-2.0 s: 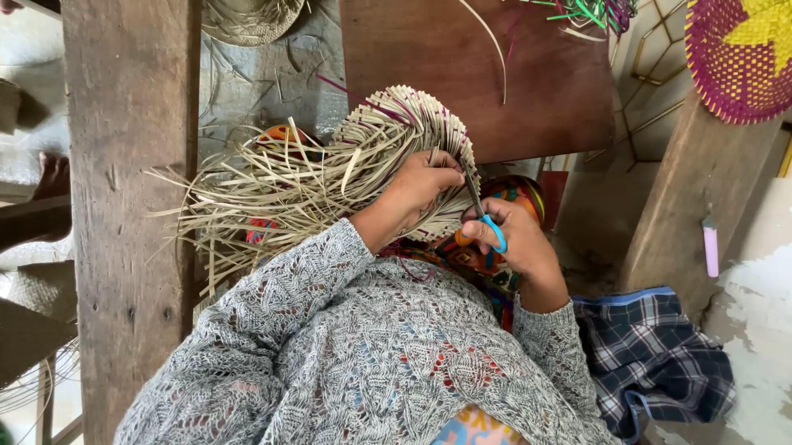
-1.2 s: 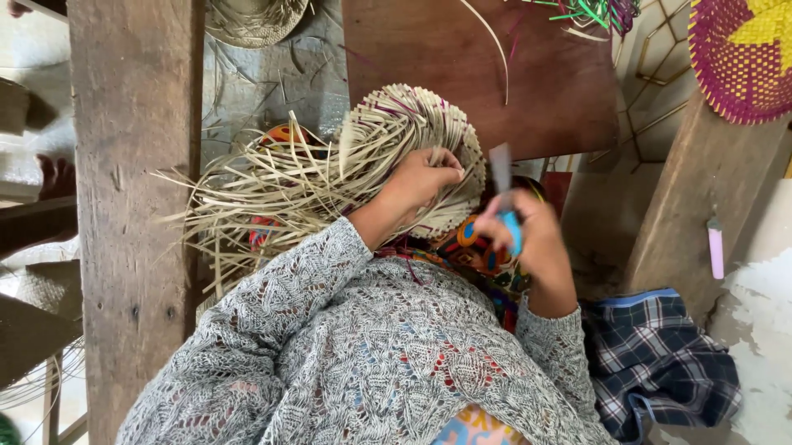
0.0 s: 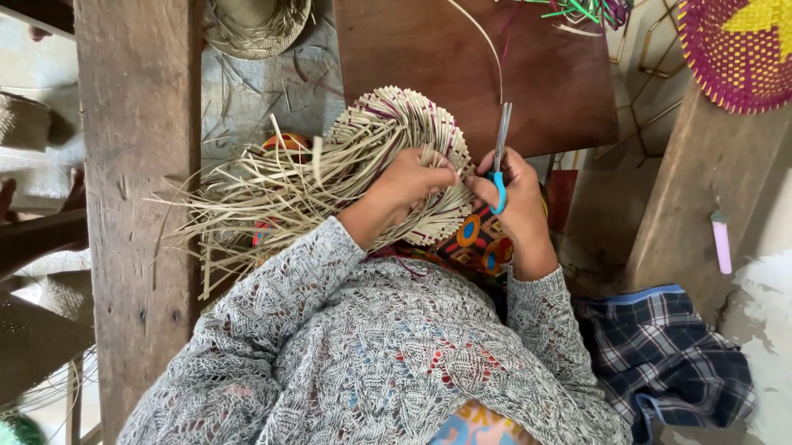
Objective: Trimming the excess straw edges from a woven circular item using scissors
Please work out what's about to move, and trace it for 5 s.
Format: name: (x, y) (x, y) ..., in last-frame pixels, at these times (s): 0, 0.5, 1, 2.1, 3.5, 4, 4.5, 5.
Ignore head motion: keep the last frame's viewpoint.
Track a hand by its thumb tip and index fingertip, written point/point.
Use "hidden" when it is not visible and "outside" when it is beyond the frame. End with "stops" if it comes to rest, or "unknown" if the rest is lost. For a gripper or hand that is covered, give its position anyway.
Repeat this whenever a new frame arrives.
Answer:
blue and orange handled scissors: (497, 167) (488, 218) (477, 212) (475, 209) (502, 153) (505, 160) (497, 170) (494, 175)
left hand: (455, 180)/(451, 174) (450, 173)/(446, 170) (453, 175)/(447, 174) (452, 176)/(448, 175) (448, 170)/(444, 177) (451, 193)/(442, 195) (460, 184)/(458, 181) (457, 181)/(448, 177)
right hand: (464, 183)/(479, 169) (470, 239)/(474, 231) (462, 229)/(463, 228) (457, 220)/(467, 223) (468, 166)/(482, 154) (467, 174)/(488, 161) (463, 186)/(481, 172) (464, 186)/(479, 172)

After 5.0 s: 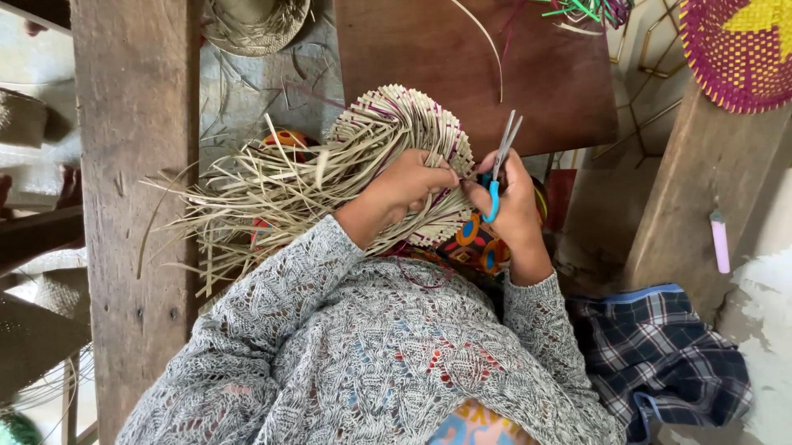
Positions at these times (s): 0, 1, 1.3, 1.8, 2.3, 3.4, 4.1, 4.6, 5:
blue and orange handled scissors: (495, 174) (479, 216) (477, 208) (473, 207) (514, 178) (492, 176) (491, 176) (483, 218) (479, 217)
right hand: (465, 186)/(481, 172) (462, 236)/(462, 235) (457, 219)/(459, 225) (452, 214)/(454, 219) (474, 183)/(495, 174) (463, 188)/(475, 176) (463, 187)/(476, 178) (465, 248)/(469, 232) (460, 240)/(458, 233)

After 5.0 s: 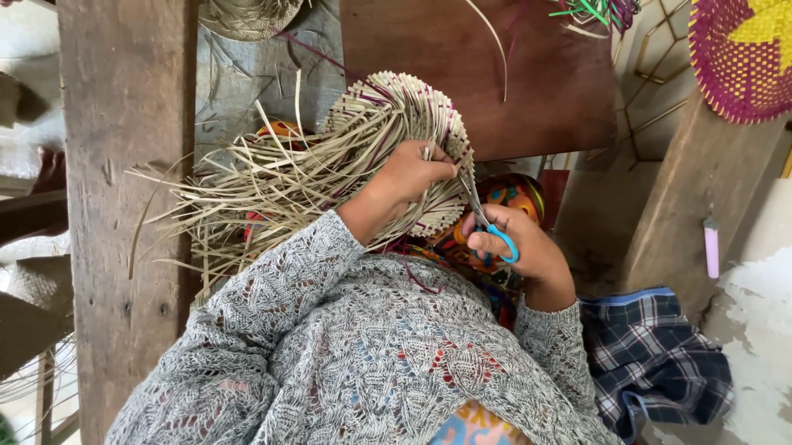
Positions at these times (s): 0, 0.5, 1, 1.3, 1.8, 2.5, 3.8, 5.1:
blue and orange handled scissors: (481, 218) (474, 210) (472, 209) (474, 208) (497, 175) (495, 178) (474, 207) (472, 203)
left hand: (454, 170)/(451, 172) (454, 179)/(453, 176) (452, 180)/(452, 177) (452, 181)/(452, 177) (452, 173)/(453, 177) (453, 184)/(444, 186) (449, 179)/(446, 179) (443, 182)/(452, 176)
right hand: (462, 240)/(458, 232) (451, 221)/(452, 218) (452, 219)/(452, 217) (453, 216)/(457, 218) (465, 181)/(481, 171) (464, 190)/(477, 179) (467, 223)/(456, 217) (467, 215)/(448, 206)

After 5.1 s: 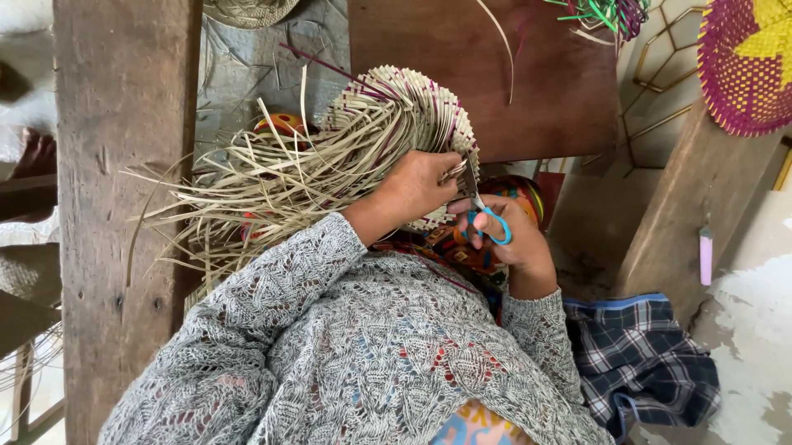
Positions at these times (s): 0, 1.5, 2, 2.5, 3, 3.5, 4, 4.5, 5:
blue and orange handled scissors: (479, 204) (509, 174) (514, 195) (585, 178) (640, 100) (575, 76) (583, 122) (571, 112) (531, 175)
round woven straw piece with loose strands: (403, 143) (400, 145) (410, 145) (433, 163) stops
bunch of cut straw strips: hidden (446, 173) (473, 191) (545, 159) (613, 52) (556, 13) outside (474, 19) (471, 35)
left hand: (450, 181)/(458, 176) (506, 150)/(506, 143) (521, 156)/(519, 146) (570, 186)/(547, 109) (467, 21)/(494, 24) (541, 64)/outside outside (475, 36)/(491, 28) (544, 95)/(541, 103)
right hand: (475, 216)/(453, 205) (467, 204)/(490, 175) (465, 219)/(493, 155) (579, 132)/(579, 119) (660, 51)/(678, 59) (603, 44)/(601, 50) (569, 97)/(591, 95) (545, 115)/(564, 105) (496, 194)/(498, 180)

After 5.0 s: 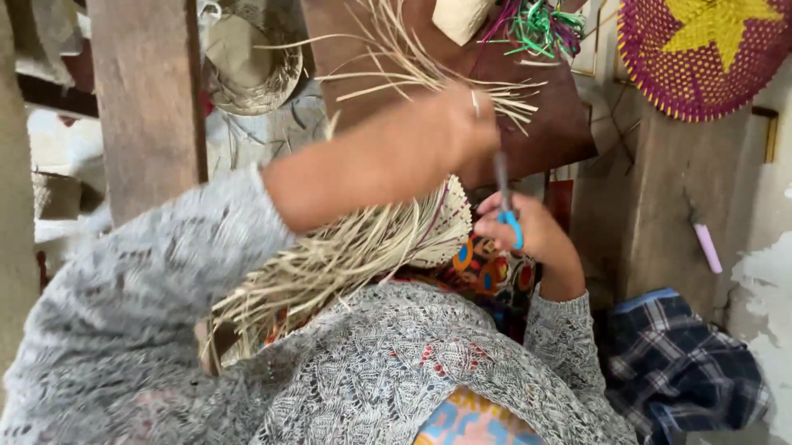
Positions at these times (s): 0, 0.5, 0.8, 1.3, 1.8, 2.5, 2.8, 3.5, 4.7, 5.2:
blue and orange handled scissors: (506, 208) (472, 263) (481, 253) (492, 279) (490, 271) (479, 276) (485, 300) (466, 286) (460, 270) (484, 256)
round woven straw piece with loose strands: (408, 216) (395, 223) (400, 233) (396, 227) (406, 236) (397, 226) (397, 220) (390, 222) (393, 213) (398, 218)
left hand: (475, 150)/(473, 158) (417, 276)/(440, 276) (449, 288)/(442, 268) (438, 271)/(436, 256) (446, 271)/(449, 263) (446, 266)/(451, 256) (441, 249)/(442, 241) (442, 255)/(441, 253) (442, 247)/(447, 244) (435, 252)/(437, 247)
right hand: (477, 230)/(480, 216) (444, 280)/(446, 247) (462, 280)/(465, 246) (454, 309)/(465, 257) (459, 290)/(479, 253) (458, 285)/(466, 260) (471, 334)/(462, 294) (466, 315)/(456, 288) (445, 285)/(447, 274) (457, 266)/(469, 256)

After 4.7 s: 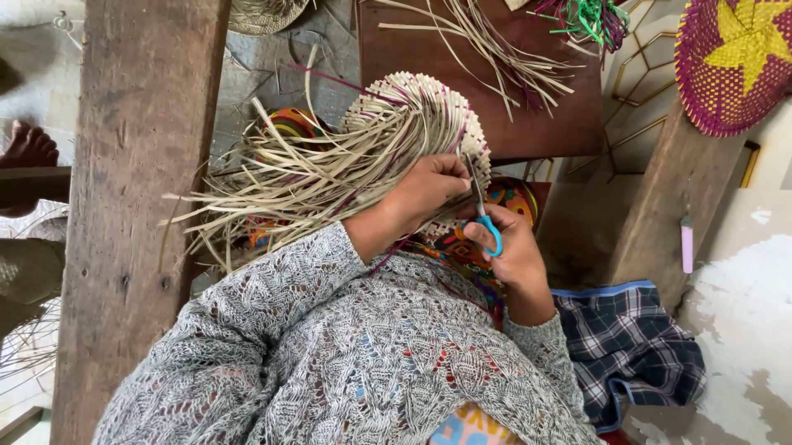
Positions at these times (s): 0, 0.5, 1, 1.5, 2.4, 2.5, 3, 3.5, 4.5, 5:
blue and orange handled scissors: (481, 213) (514, 199) (512, 194) (514, 199) (482, 212) (484, 211) (482, 209) (519, 188) (485, 228) (480, 214)
left hand: (468, 186)/(473, 185) (464, 188)/(463, 185) (474, 192)/(471, 185) (465, 189)/(462, 187) (460, 177)/(460, 183) (462, 178)/(461, 185) (458, 176)/(458, 185) (448, 169)/(449, 173) (459, 174)/(459, 174) (462, 178)/(460, 178)
right hand: (465, 225)/(464, 216) (484, 205)/(497, 197) (483, 202)/(493, 194) (478, 210)/(494, 196) (467, 228)/(459, 221) (476, 229)/(462, 218) (473, 225)/(462, 217) (487, 189)/(502, 184) (471, 254)/(469, 235) (464, 228)/(461, 225)

